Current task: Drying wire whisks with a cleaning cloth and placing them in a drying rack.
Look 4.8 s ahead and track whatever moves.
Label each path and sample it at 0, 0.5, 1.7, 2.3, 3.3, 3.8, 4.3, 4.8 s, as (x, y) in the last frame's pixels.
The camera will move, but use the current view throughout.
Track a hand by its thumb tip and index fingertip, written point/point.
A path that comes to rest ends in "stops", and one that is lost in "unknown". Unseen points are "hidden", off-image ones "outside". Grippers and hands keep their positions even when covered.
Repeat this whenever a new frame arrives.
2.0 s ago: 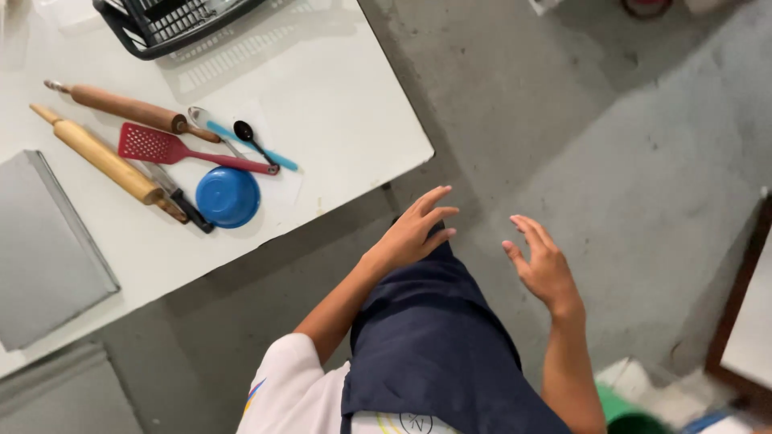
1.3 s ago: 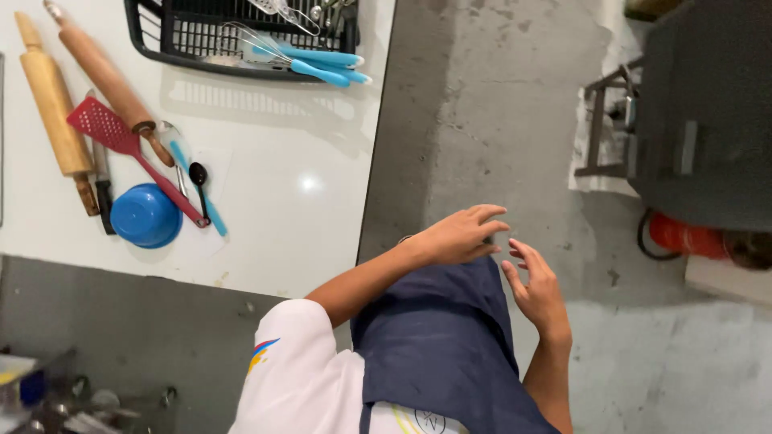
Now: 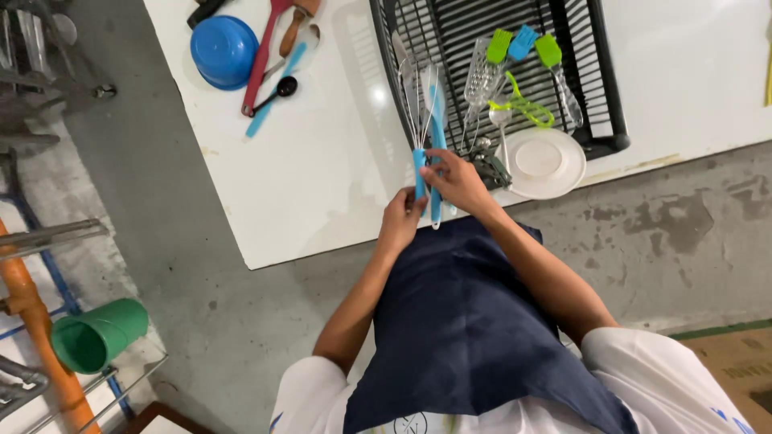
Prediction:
wire whisk with blue handle: (417, 135) (564, 127) outside outside outside outside outside outside
yellow cleaning cloth: (768, 66) (768, 66) (768, 66) (768, 66) outside outside outside outside
left hand: (424, 197)/(419, 193) (536, 214)/(541, 221) outside outside outside outside outside outside
right hand: (424, 172)/(428, 153) (571, 180)/(537, 173) outside outside outside outside outside outside

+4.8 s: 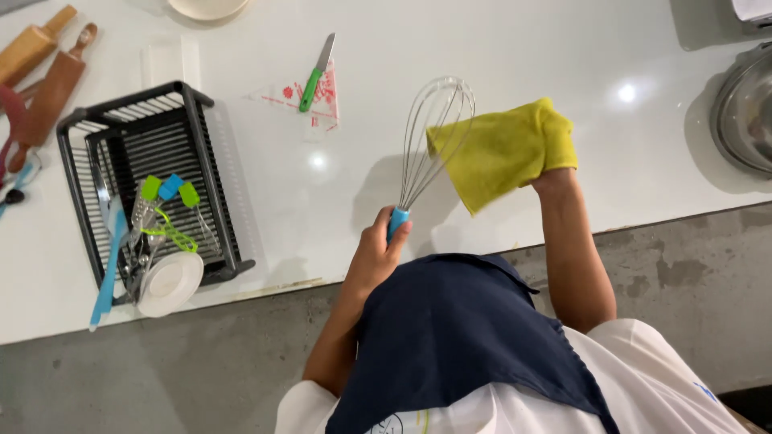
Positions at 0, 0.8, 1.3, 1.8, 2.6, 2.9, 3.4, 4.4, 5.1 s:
wire whisk with blue handle: (419, 178) (430, 165) (443, 174) (448, 190) (446, 177) (456, 176) (450, 190) (496, 134) (383, 174)
yellow cleaning cloth: (507, 151) (562, 164) (556, 183) (487, 172) (467, 171) (452, 198) (490, 167) (472, 198) (465, 237)
left hand: (408, 222)/(402, 211) (412, 222)/(414, 202) (418, 225)/(418, 208) (430, 236)/(426, 220) (427, 229)/(422, 210) (429, 218)/(423, 200) (423, 229)/(419, 213) (438, 232)/(441, 215) (385, 150)/(372, 141)
right hand: (562, 114)/(529, 112) (579, 172)/(567, 142) (510, 197)/(542, 153) (452, 197)/(463, 149) (480, 149)/(466, 138) (463, 177)/(445, 173) (527, 144)/(491, 131) (455, 201)/(457, 173) (424, 214)/(419, 203)

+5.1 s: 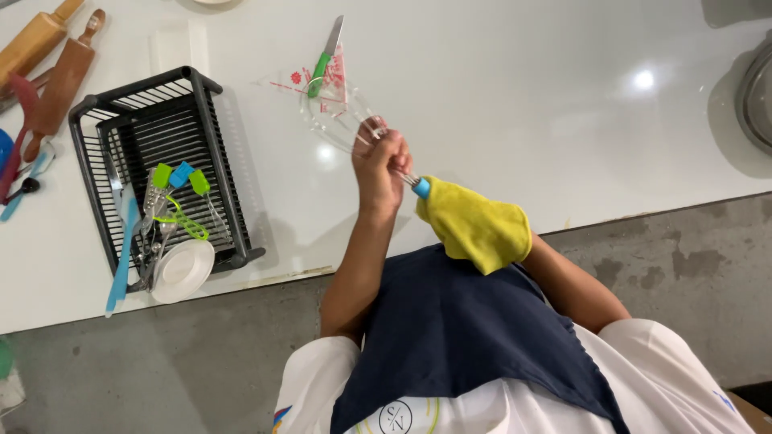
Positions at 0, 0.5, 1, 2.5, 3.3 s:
wire whisk with blue handle: (392, 160) (323, 178) (262, 202) (382, 163) (301, 292)
yellow cleaning cloth: (476, 224) (417, 218) (427, 193) (478, 120) (430, 178)
left hand: (395, 135)/(382, 126) (338, 158)/(343, 176) (275, 204)/(279, 206) (396, 163)/(388, 171) (273, 331)/(255, 302)
right hand: (434, 202)/(429, 190) (394, 229)/(396, 222) (409, 218)/(399, 195) (551, 145)/(554, 138) (374, 256)/(367, 247)

